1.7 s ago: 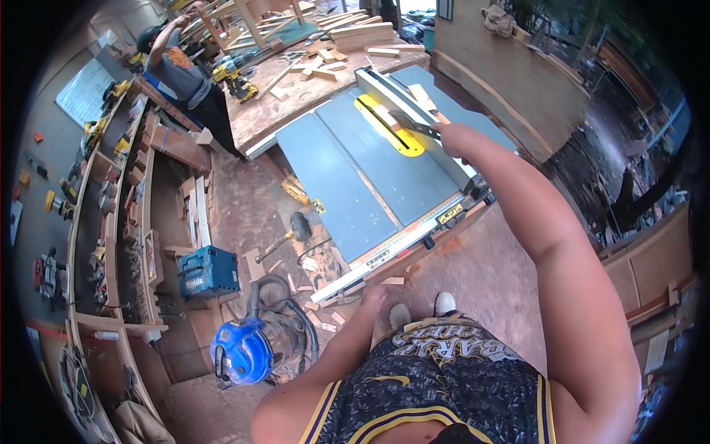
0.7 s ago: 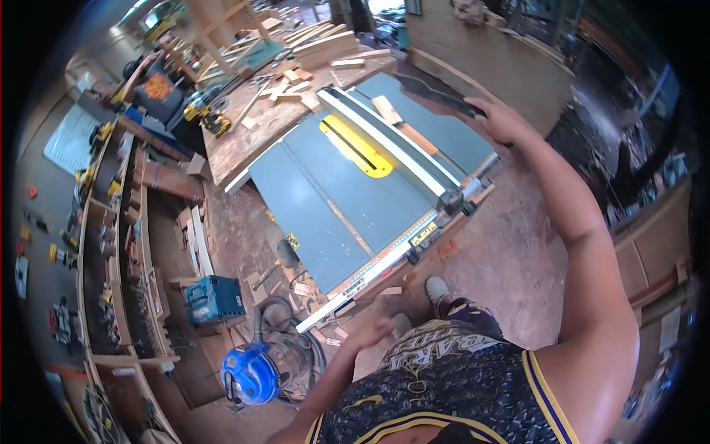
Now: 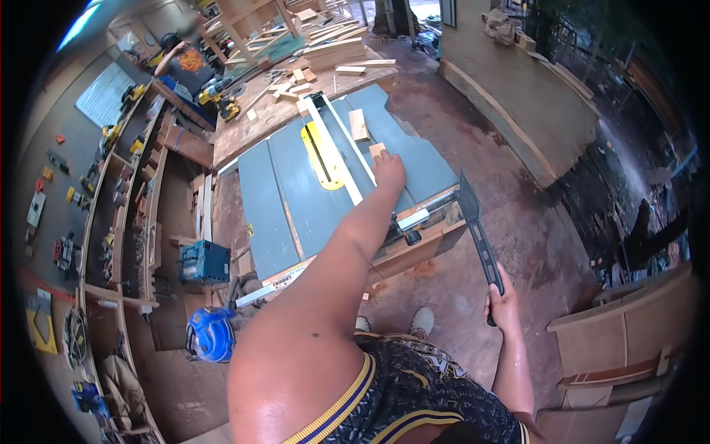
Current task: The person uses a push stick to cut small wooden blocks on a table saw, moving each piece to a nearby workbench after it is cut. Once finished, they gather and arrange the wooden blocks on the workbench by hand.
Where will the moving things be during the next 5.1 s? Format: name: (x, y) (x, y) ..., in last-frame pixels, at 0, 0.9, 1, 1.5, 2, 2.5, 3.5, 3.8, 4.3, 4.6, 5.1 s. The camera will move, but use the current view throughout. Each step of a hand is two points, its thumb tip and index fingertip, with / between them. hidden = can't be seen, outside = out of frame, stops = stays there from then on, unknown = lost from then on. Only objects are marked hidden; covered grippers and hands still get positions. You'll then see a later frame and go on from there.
black push stick: (478, 235) (381, 261) (376, 265) (349, 252) (340, 230) (317, 207) (297, 157) (293, 140) (288, 98) (263, 74) (410, 133)
orange-brown wooden block: (378, 152) (343, 206) (346, 205) (348, 202) (313, 202) (299, 185) (288, 145) (287, 133) (289, 100) (302, 99) (302, 99)
left hand: (397, 168)/(395, 162) (339, 224)/(325, 209) (344, 225)/(333, 208) (346, 222)/(337, 205) (338, 238)/(334, 225) (328, 281)/(335, 281) (331, 307)/(334, 302) (310, 322)/(319, 315) (270, 257)/(269, 251) (272, 257)/(270, 252) (280, 237)/(280, 232)
right hand: (492, 286)/(498, 263) (401, 320)/(410, 294) (399, 331)/(409, 305) (386, 298)/(372, 268) (379, 268)/(362, 236) (353, 239)/(339, 208) (320, 167)/(309, 153) (306, 142)/(300, 135) (301, 103)/(302, 105) (283, 77)/(283, 77) (432, 175)/(435, 153)

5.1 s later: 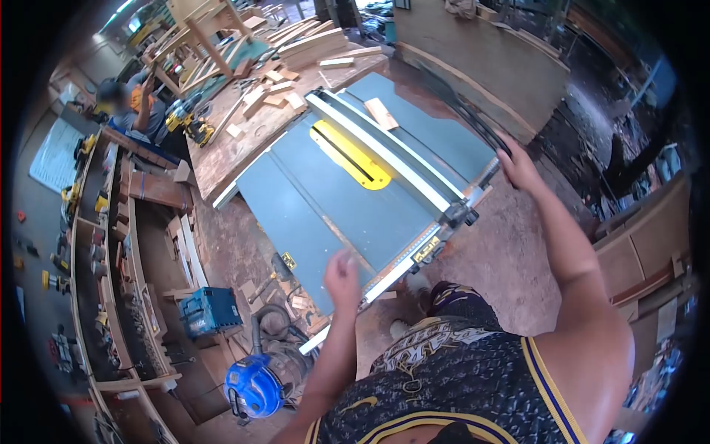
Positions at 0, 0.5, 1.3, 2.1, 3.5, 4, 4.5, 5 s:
black push stick: (468, 114) (539, 193) (491, 163) (478, 241) (451, 239) (446, 238) (411, 207) (382, 180)
pale red-streaked wooden block: (380, 113) (376, 108) (393, 217) (406, 198) (401, 213) (393, 209) (365, 183) (347, 162)
left hand: (351, 258)/(347, 252) (394, 110)/(383, 106) (395, 212)/(383, 199) (409, 220)/(397, 203) (384, 278)/(378, 275) stops
right hand: (499, 152)/(496, 130) (549, 235)/(550, 221) (519, 205)/(516, 187) (523, 290)/(520, 264) (512, 272)/(485, 245) (497, 255)/(470, 231) (461, 222)/(432, 199) (431, 191)/(398, 172)

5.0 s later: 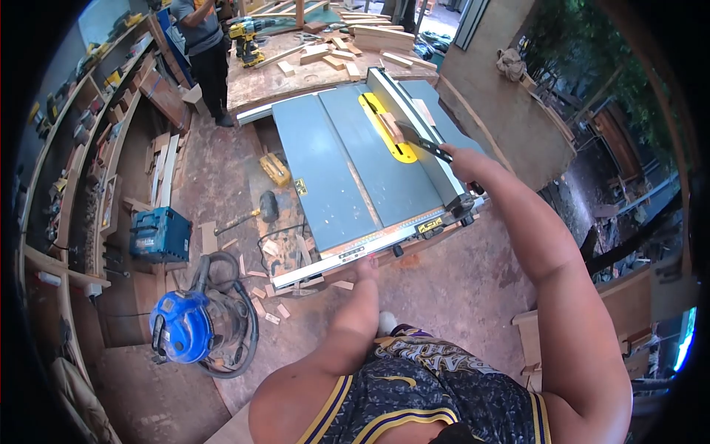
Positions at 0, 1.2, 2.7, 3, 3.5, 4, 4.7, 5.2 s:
black push stick: (428, 145) (366, 25) (526, 194) (532, 226) (526, 195) (479, 221) (480, 199) (468, 194)
pale red-streaked wooden block: (393, 128) (353, 69) stops
greyish-white wooden block: (424, 112) (424, 112) (424, 112) (424, 106) (452, 157) (426, 171) (423, 167) (441, 165)
left hand: (369, 255)/(366, 250) (315, 382)/(310, 373) (485, 160)/(480, 156) (434, 118)/(424, 111) (445, 157)/(441, 152) (424, 188)/(417, 177) (422, 187)/(415, 172) (440, 238)/(440, 235)
right hand: (465, 166)/(441, 146) (383, 47)/(375, 37) (529, 244)/(533, 226) (533, 264)/(535, 254) (531, 236)/(533, 223) (495, 277)/(498, 258) (516, 238)/(499, 213) (505, 228)/(490, 205)

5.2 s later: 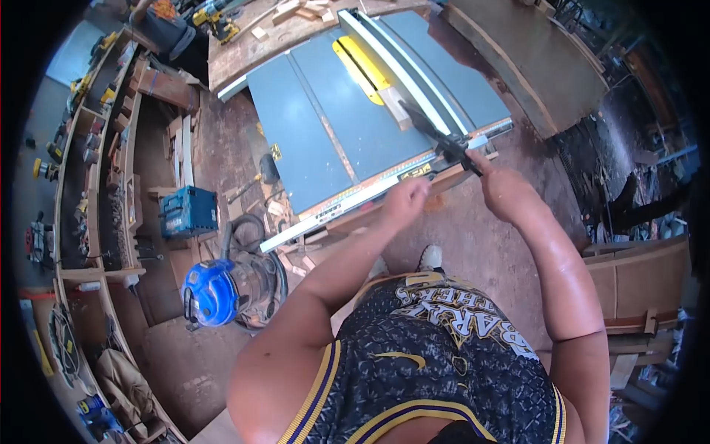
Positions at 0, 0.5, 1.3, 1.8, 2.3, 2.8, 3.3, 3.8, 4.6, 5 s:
black push stick: (442, 139) (437, 138) (426, 131) (412, 114) (399, 100) (382, 77) (364, 43) (330, 12) (558, 150) (554, 229)
greyish-white wooden block: (396, 108) (391, 108) (384, 103) (372, 89) (364, 78) (355, 62) (340, 40) (316, 21) stops
left hand: (423, 190)/(425, 185) (363, 197)/(364, 195) (371, 213)/(369, 207) (368, 206)/(363, 205) (371, 207)/(364, 206) (372, 210)/(366, 205) (354, 251)/(354, 244) (348, 328)/(345, 318) (419, 230)/(427, 217) (546, 193)/(547, 185)
right hand: (493, 180)/(474, 150) (485, 179)/(470, 148) (479, 171)/(455, 136) (467, 154)/(435, 114) (447, 129)/(421, 101) (428, 97)/(403, 75) (393, 47)/(375, 42) (350, 12)/(343, 14) (562, 194)/(560, 193) (557, 255)/(554, 259)

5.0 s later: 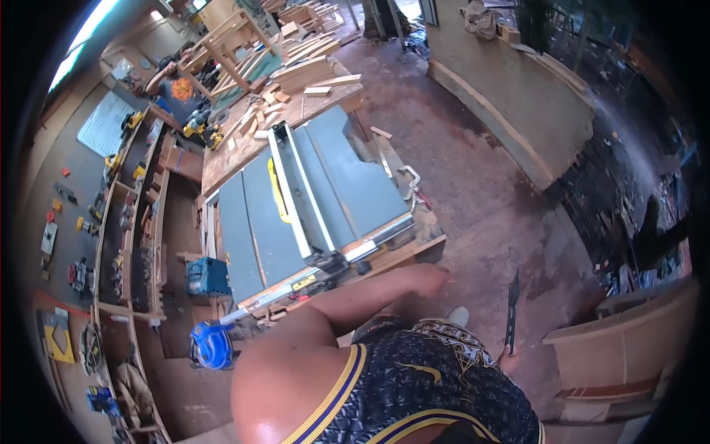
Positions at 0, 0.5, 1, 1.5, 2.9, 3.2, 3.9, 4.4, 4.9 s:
black push stick: (511, 313) (546, 219) (496, 130) (451, 76) (294, 73) (299, 75) (302, 62) stops
small tan wooden block: (260, 123) (260, 123) (260, 123) (260, 123) (260, 123) (260, 123) (260, 123) (263, 130) (266, 136)
pale red-streaked wooden block: (268, 124) (268, 124) (268, 124) (268, 124) (268, 124) (268, 124) (268, 124) (268, 124) (269, 140)
greyish-white wooden block: (262, 134) (262, 134) (262, 134) (262, 134) (262, 134) (259, 130) (306, 133) (320, 143) (324, 136)
left hand: (442, 295)/(454, 282) (481, 211)/(485, 200) (449, 99)/(445, 96) (381, 83)/(371, 84) (313, 89)/(300, 90) (268, 115)/(255, 118) (317, 122)/(294, 126) (332, 139)/(310, 138) (349, 118)/(336, 121)
right hand: (508, 345)/(504, 349) (554, 250)/(552, 251) (558, 180)/(558, 183) (473, 75)/(471, 78) (316, 56)/(306, 56) (319, 57)/(309, 59) (304, 49)/(296, 49) (267, 119)/(258, 123) (266, 136)/(260, 139)

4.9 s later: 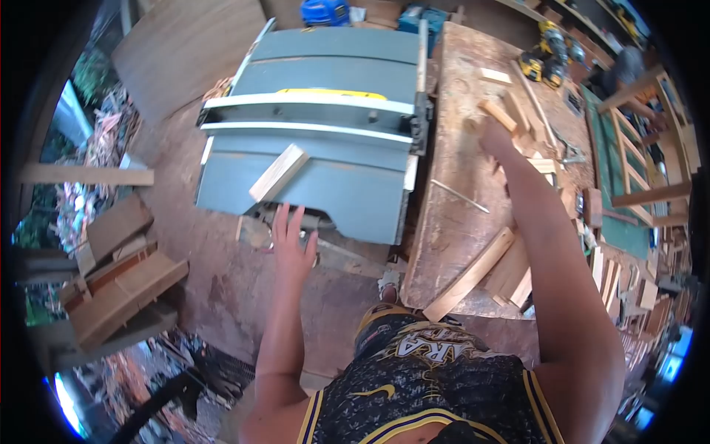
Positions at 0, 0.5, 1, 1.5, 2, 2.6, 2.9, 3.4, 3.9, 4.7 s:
small tan wooden block: (488, 135) (321, 180) (317, 176) (317, 176) (317, 176) (318, 172) (309, 163) (293, 166) stops
orange-brown wooden block: (510, 163) (510, 163) (520, 149) (422, 160) (344, 188) (337, 191) stops
pale red-streaked wooden block: (479, 135) (317, 185) (315, 173) (315, 173) (315, 173) (317, 168) (307, 160) (291, 163) stops
greyish-white wooden block: (278, 173) (266, 160) (254, 169) stops
small tan wooden block: (528, 186) (528, 186) (528, 186) (528, 186) (496, 172) (338, 188) (345, 189) (342, 181) stops
light yellow wooden block: (541, 165) (541, 165) (541, 165) (541, 165) (541, 165) (541, 165) (541, 165) (541, 165) (521, 143) (453, 217)
left hand: (313, 233)/(300, 207) (265, 176)/(255, 147) (388, 198)/(386, 167) (432, 170)/(429, 161) (343, 210)/(327, 183) (299, 187)/(300, 155) (294, 180)/(295, 151) (327, 197)/(318, 170) (450, 239)/(447, 211) (452, 213)/(450, 212)
right hand: (483, 132)/(484, 123) (316, 187)/(306, 182) (496, 155)/(514, 146) (481, 157)/(482, 149) (485, 175)/(483, 161) (328, 200)/(314, 189) (336, 196)/(320, 190) (439, 142)/(433, 136) (517, 153)/(515, 137) (519, 107)/(523, 102)

